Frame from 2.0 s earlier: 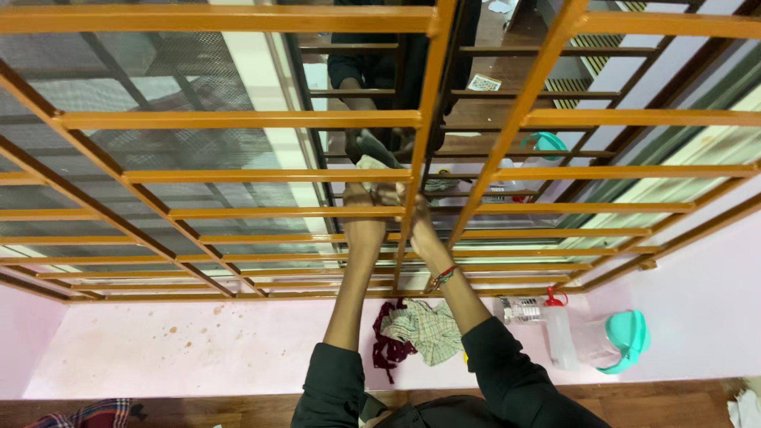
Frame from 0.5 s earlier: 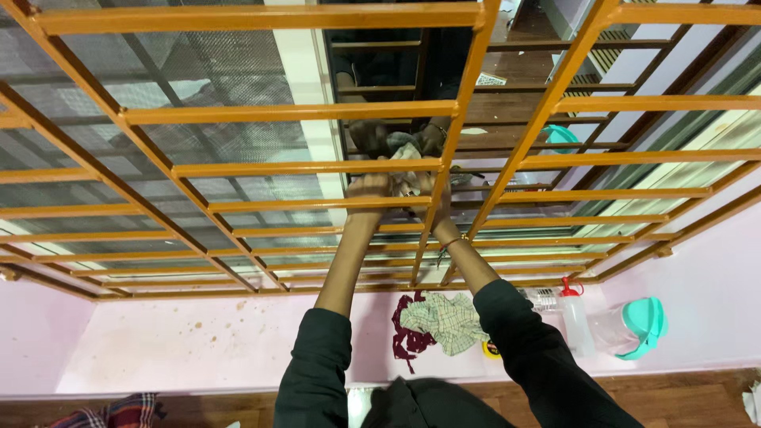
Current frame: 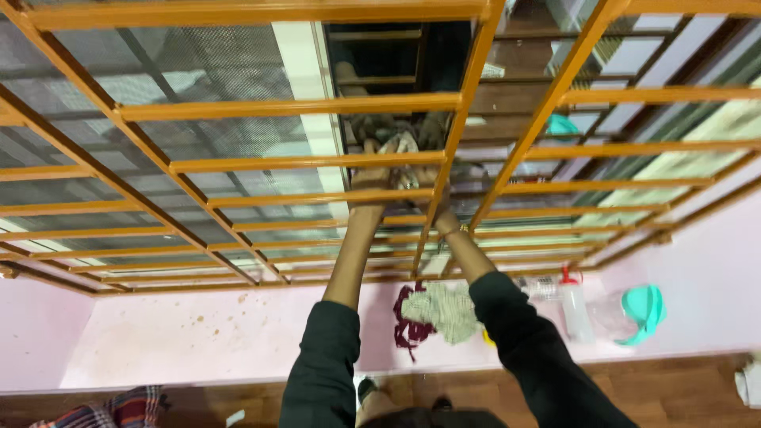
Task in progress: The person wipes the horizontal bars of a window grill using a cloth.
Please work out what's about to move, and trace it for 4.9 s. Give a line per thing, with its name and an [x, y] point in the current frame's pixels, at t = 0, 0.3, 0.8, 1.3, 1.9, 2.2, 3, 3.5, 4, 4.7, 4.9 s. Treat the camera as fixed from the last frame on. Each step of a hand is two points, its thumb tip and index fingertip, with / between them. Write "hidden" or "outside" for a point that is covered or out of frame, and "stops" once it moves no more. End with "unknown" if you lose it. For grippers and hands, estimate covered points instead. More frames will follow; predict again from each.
crumpled off-white cloth: [401, 159] [401, 157] [411, 168] [408, 187] [399, 190] [390, 191] [391, 205] [406, 201] [400, 217] [404, 204] [406, 217]
left hand: [396, 167]/[393, 145] [394, 171]/[397, 149] [396, 180]/[395, 176] [399, 184]/[394, 176] [398, 224]/[390, 220] [403, 196]/[393, 190] [388, 194]/[393, 194] [389, 189]/[391, 189] [383, 190]/[388, 191] [387, 189]/[392, 192] [392, 186]/[396, 189]
right hand: [407, 186]/[412, 163] [413, 172]/[416, 155] [420, 190]/[425, 178] [419, 190]/[417, 191] [416, 197]/[411, 188] [413, 202]/[416, 196] [440, 260]/[433, 256] [438, 247]/[432, 244] [414, 219]/[409, 213] [423, 223]/[419, 203] [413, 219]/[413, 199]

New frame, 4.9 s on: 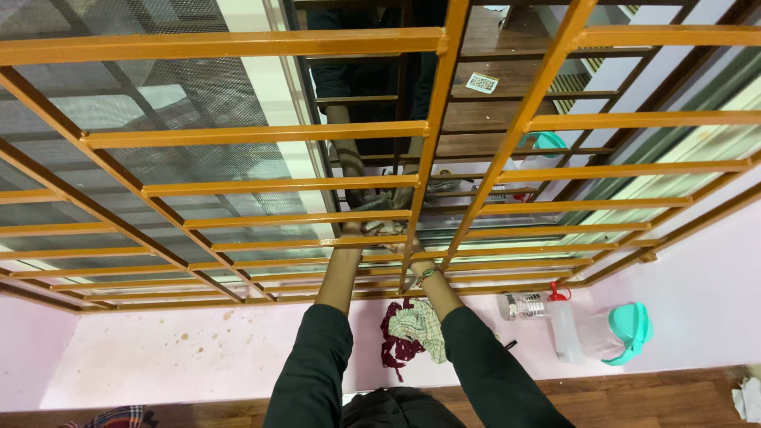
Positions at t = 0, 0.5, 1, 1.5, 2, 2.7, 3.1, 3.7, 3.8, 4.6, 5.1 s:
crumpled off-white cloth: [383, 229] [390, 211] [398, 221] [400, 218] [410, 214] [410, 205] [418, 209] [412, 213] [413, 213] [418, 211] [424, 196]
left hand: [369, 198]/[373, 201] [372, 197]/[374, 197] [371, 195]/[375, 195] [373, 196]/[377, 197] [378, 197]/[381, 200] [392, 211]/[386, 218] [411, 218]/[404, 201] [401, 211]/[397, 217] [402, 212]/[397, 220] [398, 222]/[397, 210] [411, 217]/[410, 208]
right hand: [388, 231]/[389, 211] [420, 209]/[405, 205] [415, 213]/[407, 217] [420, 207]/[413, 212] [429, 208]/[422, 214] [426, 206]/[422, 203] [411, 233]/[413, 221] [469, 262]/[459, 248] [473, 262]/[462, 244] [437, 222]/[443, 215] [440, 200]/[447, 194]

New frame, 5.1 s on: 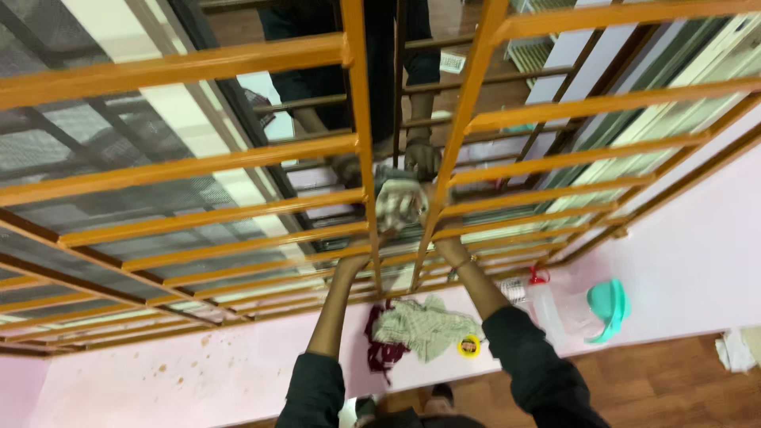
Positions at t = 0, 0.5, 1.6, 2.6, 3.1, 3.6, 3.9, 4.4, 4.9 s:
left hand: [390, 226]/[388, 216] [398, 219]/[392, 210] [389, 216]/[380, 214] [386, 218]/[375, 217] [389, 211]/[379, 209] [390, 209]/[380, 209] [393, 209]/[381, 214] stops
right hand: [417, 206]/[424, 199] [425, 211]/[426, 210] [418, 208]/[423, 210] [420, 214]/[425, 212] [417, 206]/[429, 207] [426, 203]/[431, 205] [427, 203]/[433, 205] [429, 205]/[433, 207] [435, 202]/[439, 195]

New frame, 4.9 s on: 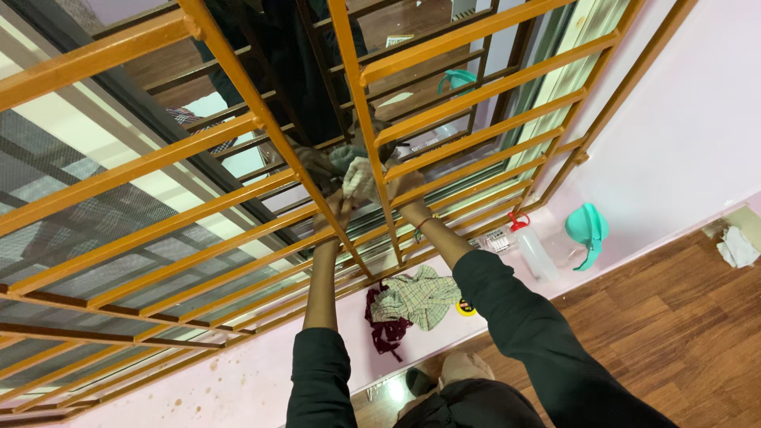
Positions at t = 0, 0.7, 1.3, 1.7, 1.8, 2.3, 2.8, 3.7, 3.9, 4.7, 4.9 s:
crumpled off-white cloth: [360, 178] [371, 174] [400, 153] [410, 161] [411, 161] [413, 165] [429, 157] [444, 121] [446, 143] [470, 130] [474, 126]
left hand: [350, 197]/[349, 198] [362, 203]/[357, 202] [363, 202]/[360, 190] [346, 201]/[345, 195] [338, 213]/[338, 211] [427, 260]/[420, 241] [437, 201]/[427, 189] [423, 157]/[421, 171] [431, 158]/[427, 174] [448, 146]/[438, 153] [451, 140]/[443, 148]
right hand: [384, 176]/[386, 169] [386, 176]/[389, 177] [397, 155]/[410, 157] [404, 162]/[407, 171] [406, 164]/[409, 172] [408, 176]/[407, 178] [437, 162]/[442, 156] [446, 159]/[451, 137] [440, 170]/[443, 165] [456, 158]/[460, 143] [454, 156]/[456, 137]

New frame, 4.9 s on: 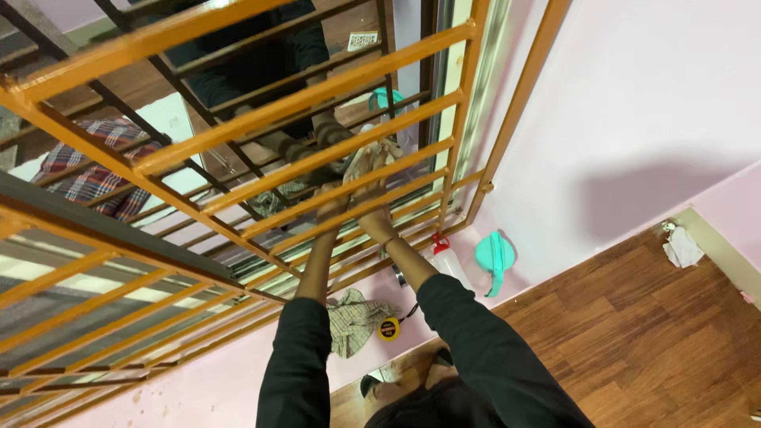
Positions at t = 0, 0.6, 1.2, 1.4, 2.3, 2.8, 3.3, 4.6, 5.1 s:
crumpled off-white cloth: [372, 164] [380, 156] [386, 148] [394, 152] [391, 143] [397, 141] [398, 144] [381, 140] [385, 140]
left hand: [348, 179]/[345, 185] [356, 175]/[350, 177] [363, 181]/[359, 166] [363, 188]/[361, 181] [364, 182]/[360, 164] [370, 178]/[365, 163] [372, 178]/[364, 161] [358, 167]/[350, 155] [358, 168]/[351, 156]
right hand: [351, 196]/[353, 177] [360, 187]/[371, 165] [369, 182]/[379, 162] [372, 177]/[385, 156] [366, 175]/[383, 149] [371, 175]/[384, 151] [373, 173]/[392, 151] [359, 180]/[367, 159] [363, 179]/[369, 150]

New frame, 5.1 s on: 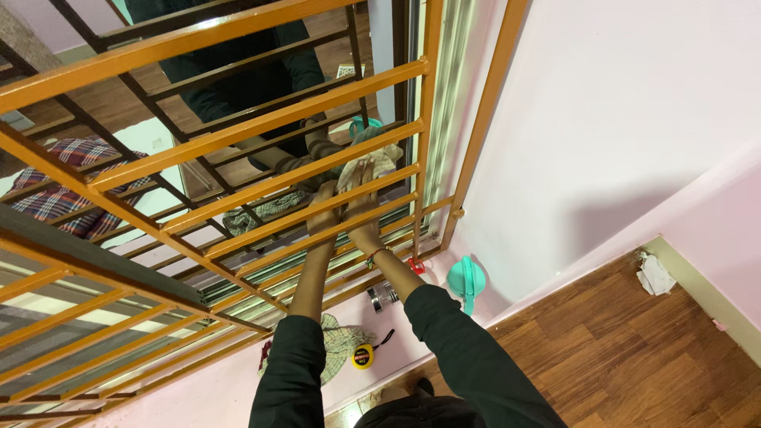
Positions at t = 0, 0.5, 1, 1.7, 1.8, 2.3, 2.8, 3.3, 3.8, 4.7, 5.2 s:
crumpled off-white cloth: [367, 168] [358, 158] [357, 168] [344, 162] [348, 161] [345, 155] [343, 157] [347, 157] [369, 155] [376, 160] [336, 152]
left hand: [340, 194]/[334, 182] [331, 186]/[322, 177] [331, 186]/[324, 183] [320, 185]/[310, 182] [323, 189]/[309, 186] [317, 189]/[306, 180] [340, 261]/[331, 245] [333, 213]/[328, 199] [344, 183]/[353, 166] [347, 167]/[360, 154] [314, 186]/[319, 171]
right hand: [345, 205]/[352, 177] [341, 213]/[345, 199] [341, 213]/[347, 194] [356, 197]/[363, 163] [349, 190]/[361, 155] [334, 180]/[344, 149] [338, 176]/[343, 140] [343, 175]/[354, 166] [359, 168]/[379, 149] [358, 167]/[380, 149] [326, 185]/[335, 162]

